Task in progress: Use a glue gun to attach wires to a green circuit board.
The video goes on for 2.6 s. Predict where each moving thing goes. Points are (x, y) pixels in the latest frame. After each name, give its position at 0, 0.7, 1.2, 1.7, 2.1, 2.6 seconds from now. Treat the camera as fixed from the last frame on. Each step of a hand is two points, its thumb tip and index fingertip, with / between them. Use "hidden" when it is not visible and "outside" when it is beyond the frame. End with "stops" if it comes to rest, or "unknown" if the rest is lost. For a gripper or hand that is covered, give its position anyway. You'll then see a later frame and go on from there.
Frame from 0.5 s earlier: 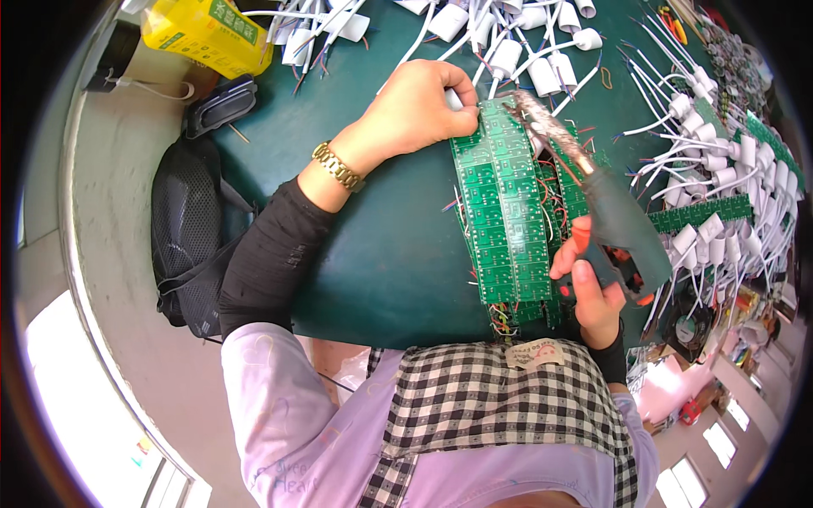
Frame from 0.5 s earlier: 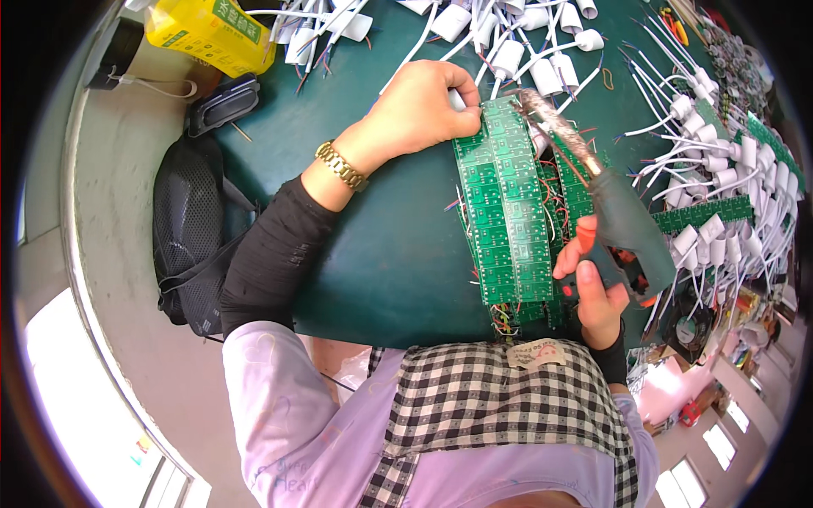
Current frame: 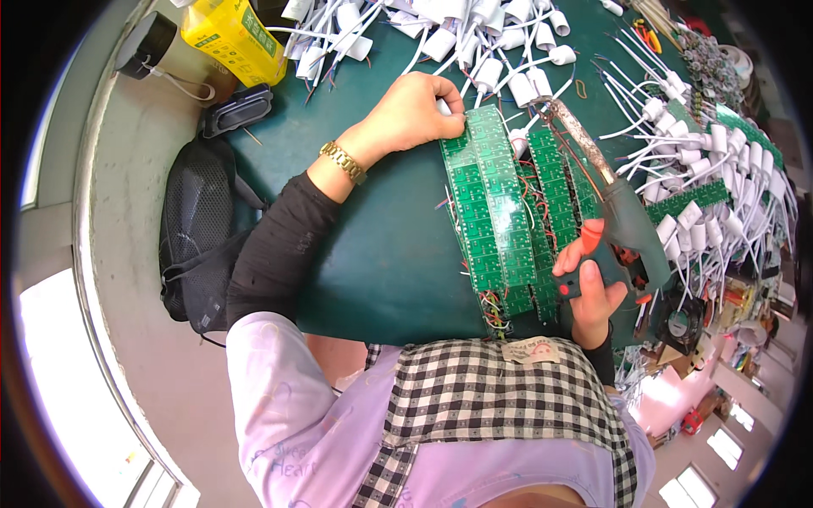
dark green soldering gun with orange trigger: (620, 211) (616, 225) (626, 226) (643, 233) stops
white lamp socket with cable: (442, 107) (436, 107) (450, 149) (432, 162) stops
left hand: (457, 122)/(451, 116) (450, 119)/(444, 114) (465, 158)/(459, 151) outside (433, 6)/(476, 1) unknown
right hand: (586, 263)/(589, 219) (579, 269)/(589, 230) (596, 265)/(605, 231) (611, 270)/(618, 237) (604, 268)/(616, 237) (606, 270)/(610, 237)

